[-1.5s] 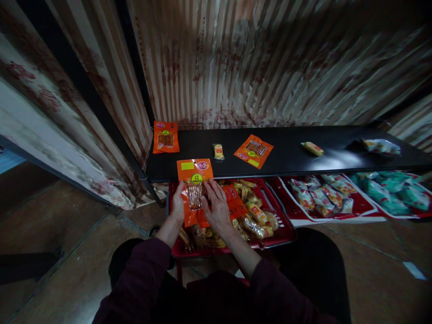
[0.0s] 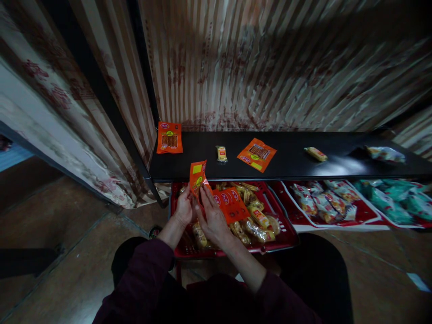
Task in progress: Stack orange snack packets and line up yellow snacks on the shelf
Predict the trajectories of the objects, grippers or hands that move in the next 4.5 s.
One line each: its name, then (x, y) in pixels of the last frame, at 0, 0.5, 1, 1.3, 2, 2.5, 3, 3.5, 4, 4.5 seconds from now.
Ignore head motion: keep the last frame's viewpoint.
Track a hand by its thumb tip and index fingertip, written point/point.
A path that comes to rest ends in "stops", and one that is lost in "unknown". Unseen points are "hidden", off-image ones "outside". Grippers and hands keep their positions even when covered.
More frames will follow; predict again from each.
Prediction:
orange snack packet: (198, 183) (203, 179) (199, 174) (192, 167) (181, 148) (175, 137) (171, 137) stops
left hand: (192, 183)/(200, 180) (198, 184)/(194, 175) (191, 176)/(187, 169) (183, 166)/(180, 161) (170, 158)/(170, 151) (166, 151)/(170, 144) (166, 153)/(169, 146) (167, 154)/(170, 146) stops
right hand: (196, 206)/(199, 186) (209, 189)/(202, 180) (207, 179)/(203, 177) (197, 170)/(195, 170) (186, 149)/(186, 151) (180, 138)/(181, 141) (178, 138)/(180, 143) (180, 139)/(180, 142) (180, 139)/(180, 140) (178, 139)/(179, 132)

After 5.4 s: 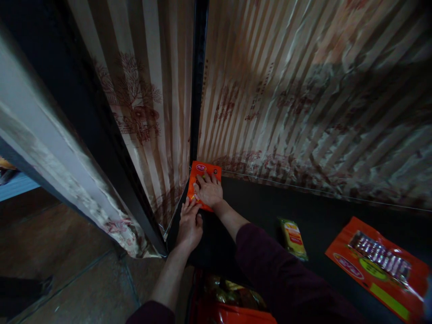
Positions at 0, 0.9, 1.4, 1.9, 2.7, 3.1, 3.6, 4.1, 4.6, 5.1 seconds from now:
orange snack packet: (236, 316) (236, 316) (236, 316) (236, 316) (236, 316) outside outside outside (266, 310) (273, 313)
left hand: (198, 216)/(204, 205) (199, 217)/(202, 205) (207, 228)/(214, 219) outside outside outside/(234, 320) outside outside outside outside/(281, 323)
right hand: (195, 184)/(197, 176) (195, 188)/(196, 179) (208, 223)/(204, 204) outside/(251, 308) outside outside outside outside unknown

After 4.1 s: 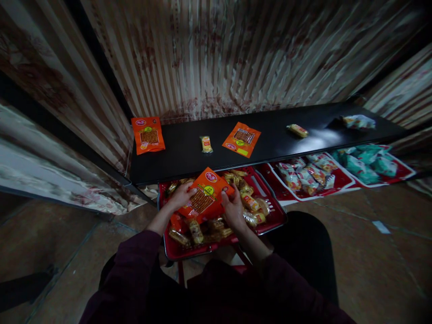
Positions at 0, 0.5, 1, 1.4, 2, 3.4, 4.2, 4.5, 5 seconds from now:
orange snack packet: (203, 195) (203, 185) (206, 184) (206, 181) (205, 185) (188, 185) (180, 176) (181, 172) (184, 164)
left hand: (197, 190)/(200, 188) (194, 179)/(195, 178) (194, 176)/(196, 176) (196, 176)/(196, 175) (197, 182)/(195, 173) (169, 167)/(192, 169) (165, 167)/(180, 164) (171, 167)/(180, 164) (175, 165)/(172, 152)

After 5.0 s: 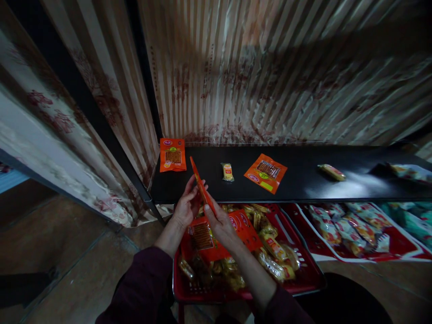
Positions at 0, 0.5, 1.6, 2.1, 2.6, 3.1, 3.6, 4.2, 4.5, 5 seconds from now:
orange snack packet: (203, 189) (200, 177) (184, 164) (179, 158) (175, 153) stops
left hand: (198, 190)/(195, 177) (190, 184)/(186, 172) (174, 177)/(172, 167) (170, 171)/(168, 163) (170, 168)/(168, 161) (168, 171)/(169, 162) (168, 173)/(172, 163) (173, 175)/(175, 165) stops
right hand: (205, 205)/(202, 189) (206, 189)/(203, 180) (191, 171)/(189, 170) (186, 163)/(185, 166) (182, 156)/(181, 160) (183, 158)/(181, 160) (184, 159)/(185, 160) (178, 159)/(180, 154) (171, 158)/(170, 151) (170, 158)/(170, 152)

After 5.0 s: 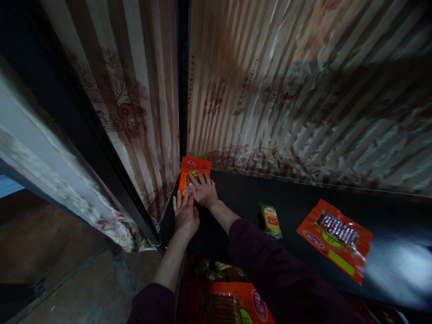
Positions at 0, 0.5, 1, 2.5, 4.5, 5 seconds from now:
orange snack packet: (225, 307) (225, 307) (225, 307) (236, 298) (263, 303) (272, 317)
left hand: (194, 209)/(194, 195) (191, 208)/(196, 194) (239, 297)/(254, 289) outside outside outside
right hand: (191, 184)/(191, 175) (202, 191)/(200, 180) outside/(252, 292) outside outside outside

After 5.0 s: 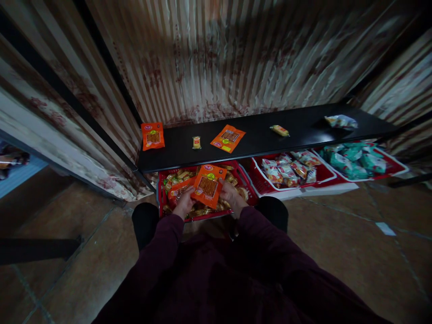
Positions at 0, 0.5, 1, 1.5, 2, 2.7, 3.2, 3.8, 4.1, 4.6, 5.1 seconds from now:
orange snack packet: (209, 185) (201, 188) (199, 187) (199, 187) (199, 191) (195, 188) (184, 189) (188, 194) (189, 195) (189, 191) (187, 189)
left hand: (195, 189)/(197, 187) (195, 200)/(196, 194) (193, 202)/(193, 192) (193, 205)/(191, 193) (195, 197)/(192, 193) (201, 194)/(198, 189) (186, 193)/(189, 192) (184, 196)/(188, 194) (184, 196)/(188, 193) (184, 194)/(190, 191) (181, 188)/(189, 185)
right hand: (222, 182)/(220, 181) (212, 181)/(212, 182) (207, 188)/(208, 188) (208, 189)/(209, 186) (206, 191)/(205, 189) (204, 187)/(199, 189) (191, 196)/(188, 194) (198, 193)/(200, 187) (199, 193)/(202, 184) (200, 192)/(199, 186) (193, 191)/(190, 185)

